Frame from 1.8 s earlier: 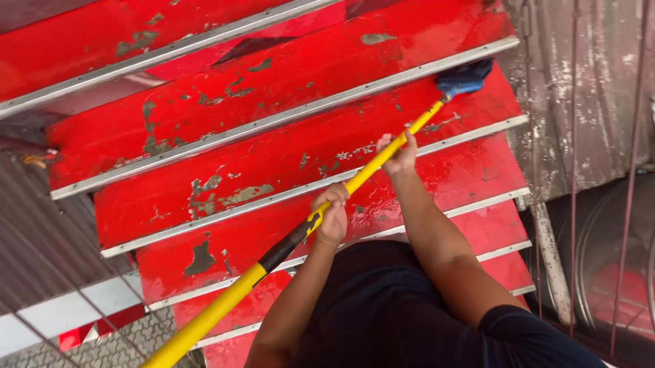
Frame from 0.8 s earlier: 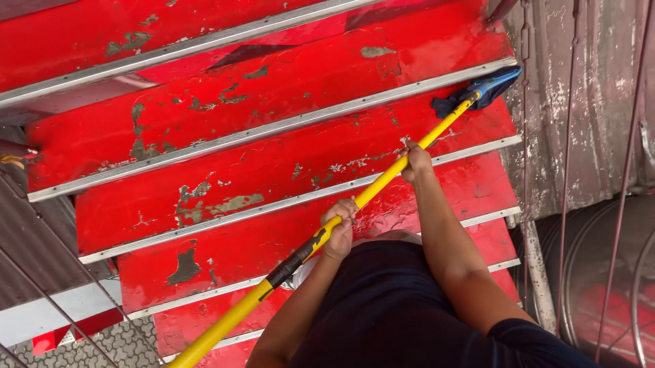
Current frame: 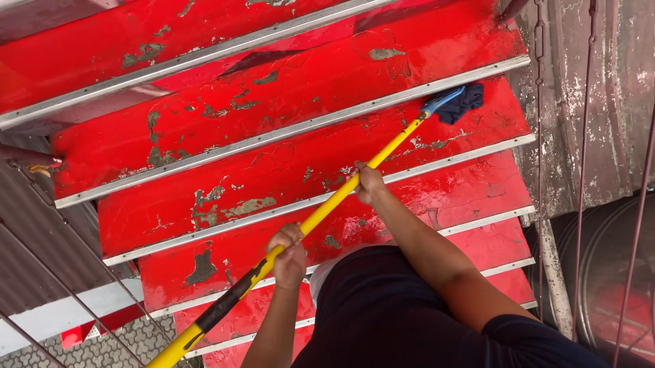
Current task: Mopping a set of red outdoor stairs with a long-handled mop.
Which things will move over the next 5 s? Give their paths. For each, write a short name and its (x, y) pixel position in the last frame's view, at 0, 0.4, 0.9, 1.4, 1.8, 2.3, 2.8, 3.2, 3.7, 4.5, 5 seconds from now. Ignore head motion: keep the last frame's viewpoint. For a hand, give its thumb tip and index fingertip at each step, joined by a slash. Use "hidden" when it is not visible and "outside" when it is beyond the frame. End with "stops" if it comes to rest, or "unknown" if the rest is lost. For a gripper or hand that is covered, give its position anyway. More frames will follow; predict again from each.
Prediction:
yellow-handled mop with blue head: (323, 211) (354, 204) (310, 220) (218, 257) (227, 256) (213, 275) (124, 299) (171, 277) (165, 291) (99, 323) (127, 304)
left hand: (290, 251)/(290, 249) (341, 216)/(340, 215) (283, 249)/(282, 249) (151, 311)/(160, 309) (193, 277)/(196, 277) (158, 312)/(164, 311) outside (111, 314)/(116, 310) (110, 329)/(114, 326) outside (64, 348)/(67, 346)
right hand: (357, 162)/(357, 167) (412, 152)/(409, 156) (353, 168)/(354, 173) (266, 207)/(262, 207) (289, 196)/(286, 198) (270, 214)/(269, 218) (184, 239)/(183, 241) (242, 213)/(241, 213) (240, 217)/(238, 221) (177, 243)/(177, 243) (207, 228)/(205, 235)

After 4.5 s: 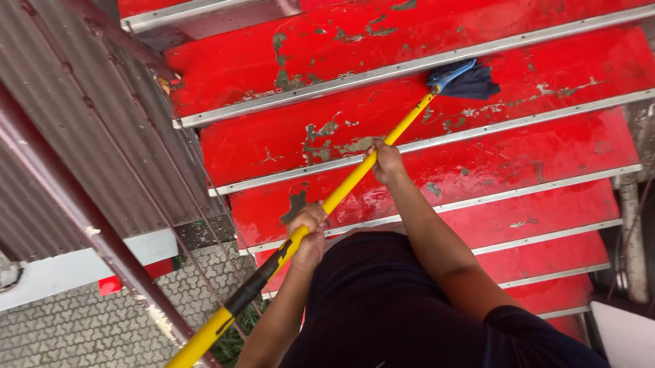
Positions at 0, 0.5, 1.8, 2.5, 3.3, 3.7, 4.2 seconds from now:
yellow-handled mop with blue head: (334, 200) (353, 187) (309, 198) (247, 225) (281, 210) (250, 224) (203, 247)
left hand: (318, 237)/(310, 233) (345, 206)/(341, 206) (293, 214)/(292, 213) (194, 268)/(199, 266) (253, 232)/(254, 231) (203, 258)/(209, 256) (135, 296)/(147, 293)
right hand: (377, 139)/(373, 141) (404, 129)/(402, 135) (371, 141)/(369, 147) (304, 160)/(303, 164) (347, 150)/(346, 154) (316, 165)/(315, 168) (267, 184)/(267, 184)

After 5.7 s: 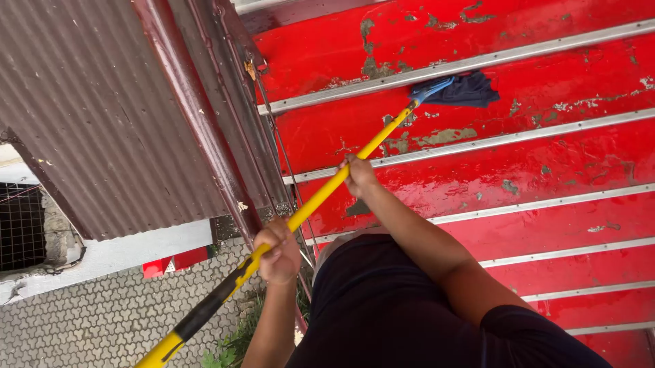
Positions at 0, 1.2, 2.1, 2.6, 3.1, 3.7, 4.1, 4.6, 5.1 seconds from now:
yellow-handled mop with blue head: (307, 210) (337, 207) (348, 195) (311, 210) (272, 229) (274, 211) (262, 215) (347, 119) outside
left hand: (276, 251)/(275, 251) (317, 244)/(317, 240) (326, 209)/(330, 209) (278, 253)/(281, 251) (224, 294)/(228, 290) (224, 258)/(226, 256) (189, 277)/(209, 258) (410, 139)/(409, 105) (482, 68)/(484, 50)
right hand: (348, 154)/(345, 157) (381, 146)/(379, 146) (405, 130)/(399, 133) (358, 142)/(359, 142) (315, 157)/(319, 159) (330, 140)/(332, 143) (328, 145)/(323, 151) (416, 147)/(435, 113) (484, 64)/(486, 63)

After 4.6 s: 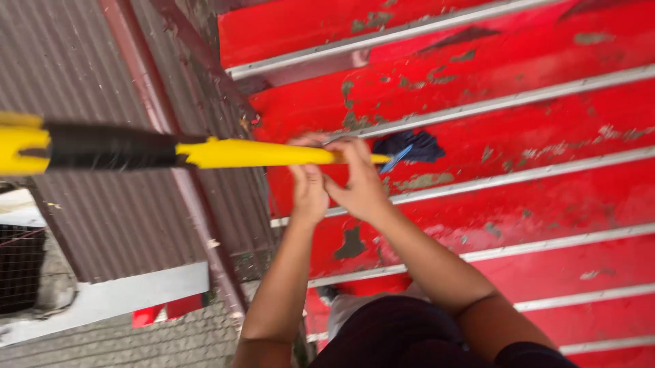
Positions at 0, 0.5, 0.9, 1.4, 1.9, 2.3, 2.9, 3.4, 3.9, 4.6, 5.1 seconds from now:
yellow-handled mop with blue head: (256, 153) (412, 56) (556, 115) (536, 204) (540, 198) (546, 211) (572, 149) (555, 156) (494, 166) (571, 146) (544, 143)
left hand: (306, 167)/(311, 142) (394, 115)/(399, 101) (468, 150)/(469, 123) (467, 192)/(474, 183) (470, 174)/(471, 161) (438, 165)/(456, 165) (478, 138)/(484, 141) (458, 135)/(463, 139) (405, 147)/(402, 153) (485, 128)/(481, 136) (477, 140)/(454, 136)
right hand: (322, 175)/(331, 147) (397, 112)/(400, 111) (482, 121)/(489, 122) (512, 198)/(514, 194) (501, 167)/(487, 172) (502, 184)/(486, 178) (596, 140)/(558, 140) (560, 145)/(532, 131) (493, 155)/(466, 139) (586, 140)/(552, 126) (535, 141)/(505, 128)

